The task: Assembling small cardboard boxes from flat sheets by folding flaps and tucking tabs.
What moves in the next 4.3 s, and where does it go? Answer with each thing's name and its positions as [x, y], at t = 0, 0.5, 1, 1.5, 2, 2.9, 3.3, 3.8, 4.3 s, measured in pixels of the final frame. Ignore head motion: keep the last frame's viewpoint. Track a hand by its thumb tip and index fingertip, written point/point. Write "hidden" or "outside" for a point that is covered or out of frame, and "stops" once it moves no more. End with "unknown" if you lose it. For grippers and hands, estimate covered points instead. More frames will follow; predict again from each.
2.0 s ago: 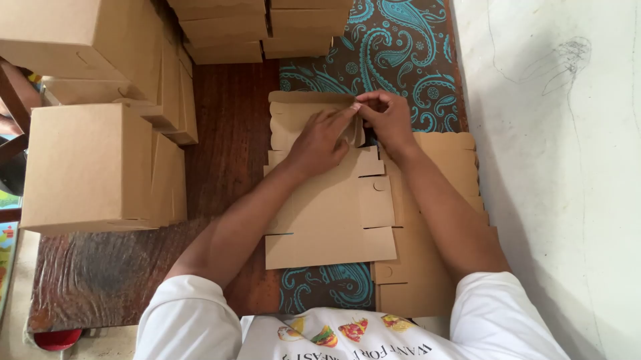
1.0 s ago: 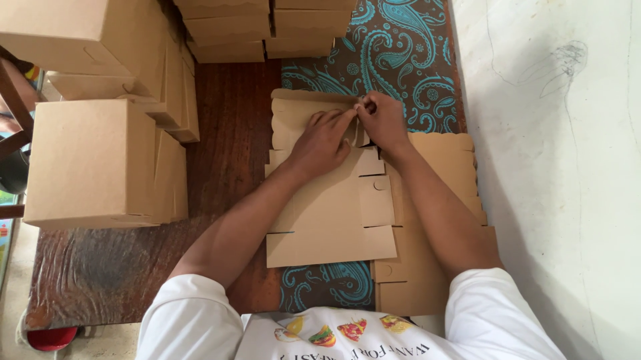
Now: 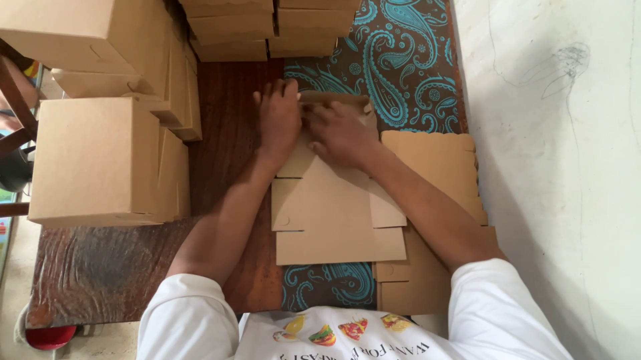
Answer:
right hand: [306, 145]/[306, 128] [311, 125]/[305, 106] [303, 136]/[304, 131] [307, 142]/[317, 142] [308, 118]/[301, 97] [314, 112]/[310, 98] [313, 113]/[309, 90] stops

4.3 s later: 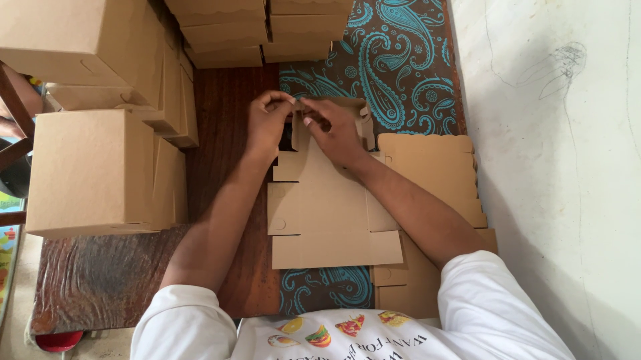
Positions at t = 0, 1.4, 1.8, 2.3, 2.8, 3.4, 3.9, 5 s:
brown cardboard box blank with scalloped lid: [332, 182] [332, 184] [323, 164] [321, 147] [321, 143] stops
left hand: [293, 102]/[292, 98] [299, 109]/[294, 98] [284, 87]/[294, 72] [357, 175]/[357, 143] [355, 187]/[357, 154] [355, 181]/[362, 160] [346, 167]/[353, 152] [345, 175]/[368, 145]
right hand: [307, 119]/[301, 98] [307, 121]/[302, 117] [322, 118]/[318, 117] [385, 135]/[384, 117] [374, 144]/[375, 130] [371, 139]/[374, 122] [360, 150]/[366, 150] [380, 147]/[384, 134]

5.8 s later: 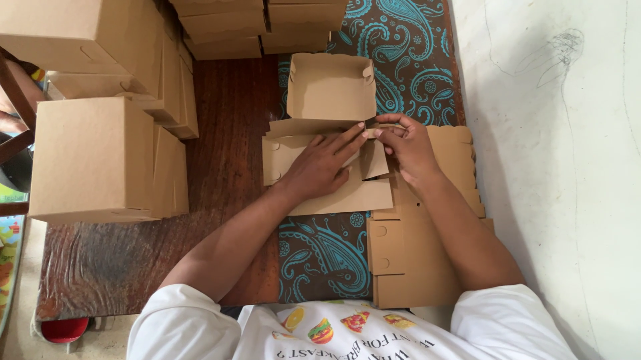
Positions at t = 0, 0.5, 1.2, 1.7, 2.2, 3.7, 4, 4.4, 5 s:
left hand: [347, 167]/[370, 135] [351, 171]/[367, 151] [356, 179]/[371, 149] [357, 182]/[371, 148] [355, 179]/[372, 143] [357, 181]/[374, 142] [357, 180]/[374, 143] [356, 181]/[374, 147] [357, 176]/[373, 144]

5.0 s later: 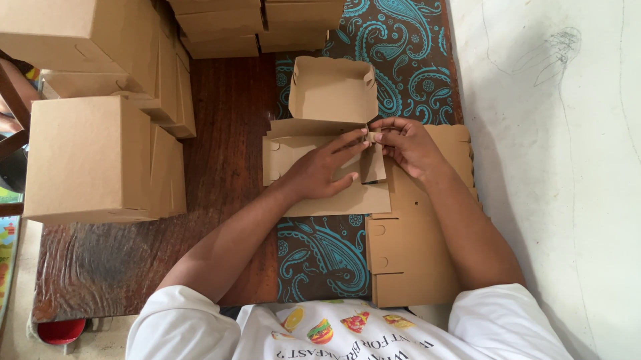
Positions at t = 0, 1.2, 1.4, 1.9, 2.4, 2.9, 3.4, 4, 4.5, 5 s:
left hand: [354, 175]/[370, 143] [354, 179]/[371, 147] [355, 179]/[371, 150] [354, 177]/[370, 150] [354, 176]/[371, 149] [277, 138]/[276, 129] [306, 159]/[294, 144] [270, 144]/[256, 118] [273, 138]/[267, 125] [284, 142]/[278, 129]
right hand: [374, 138]/[372, 125] [372, 141]/[371, 127] [370, 141]/[370, 127] [378, 136]/[376, 125] [366, 137]/[370, 127] [370, 136]/[375, 134] [295, 168]/[300, 137] [295, 172]/[299, 137] [295, 173]/[294, 141] [299, 171]/[293, 135]

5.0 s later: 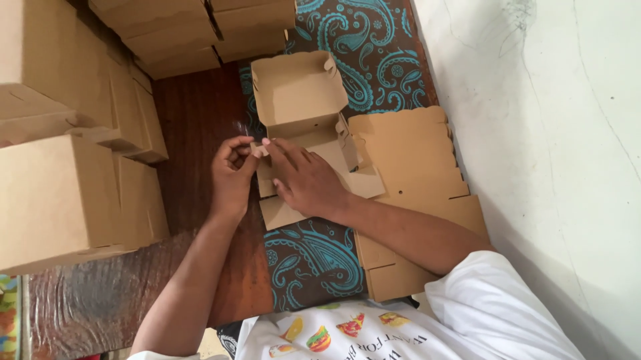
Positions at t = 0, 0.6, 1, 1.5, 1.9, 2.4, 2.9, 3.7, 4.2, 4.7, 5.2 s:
brown cardboard box blank with scalloped lid: [307, 138] [303, 139] [301, 140] [300, 139] [301, 140] [302, 139] [302, 139] [303, 139] [297, 143] [295, 138] [296, 133]
left hand: [259, 151]/[250, 139] [256, 152]/[245, 138] [255, 152]/[243, 137] [255, 151]/[245, 141] [256, 150]/[247, 140] [257, 149]/[250, 140] [255, 151]/[252, 148] [264, 149]/[263, 151] [259, 161]/[253, 174] [350, 206]/[342, 194] [370, 194]/[369, 182]
right hand: [276, 179]/[264, 144] [278, 181]/[261, 153] [278, 181]/[257, 150] [274, 181]/[257, 155] [274, 181]/[259, 153] [279, 170]/[267, 143] [279, 171]/[269, 144] [279, 172]/[269, 147] [276, 179]/[265, 158] [340, 160]/[333, 139] [348, 156]/[336, 143]

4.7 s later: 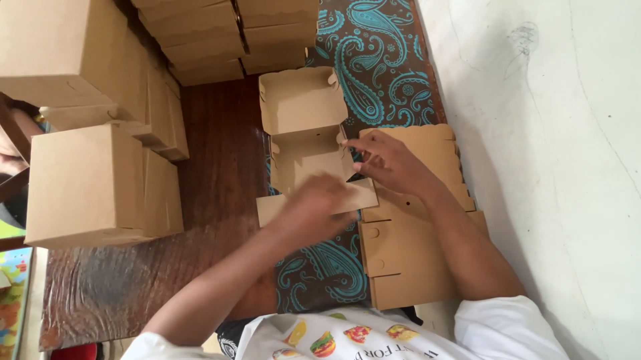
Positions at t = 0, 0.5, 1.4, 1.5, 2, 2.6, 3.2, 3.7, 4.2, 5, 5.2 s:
brown cardboard box blank with scalloped lid: [309, 143] [310, 141] [309, 137] [310, 138] [314, 130] stops
left hand: [358, 210]/[351, 199] [377, 204]/[377, 192] [346, 179]/[345, 179] [355, 187]/[353, 177] [352, 169]/[352, 160] stops
right hand: [350, 166]/[345, 147] [358, 165]/[347, 152] [354, 163]/[343, 149] [359, 162]/[347, 150] [355, 165]/[349, 153] [351, 164]/[352, 149] [356, 165]/[363, 137] [359, 168]/[358, 160] [361, 164]/[360, 159] [356, 166]/[357, 160] [352, 164]/[354, 161]

